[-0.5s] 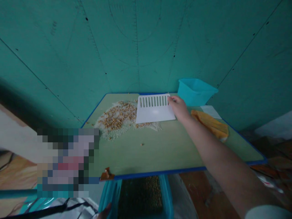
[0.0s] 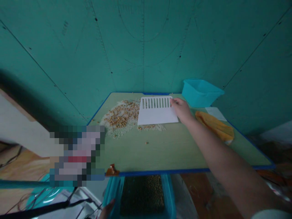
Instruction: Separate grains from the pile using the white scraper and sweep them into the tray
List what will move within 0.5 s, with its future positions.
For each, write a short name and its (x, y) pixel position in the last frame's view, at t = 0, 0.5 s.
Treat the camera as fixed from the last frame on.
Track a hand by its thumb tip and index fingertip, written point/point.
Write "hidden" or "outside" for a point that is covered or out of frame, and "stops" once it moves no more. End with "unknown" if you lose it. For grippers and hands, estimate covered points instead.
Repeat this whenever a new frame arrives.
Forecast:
left hand: (109, 191)/(112, 187) (112, 197)/(113, 196)
right hand: (170, 99)/(171, 105) (165, 103)/(167, 109)

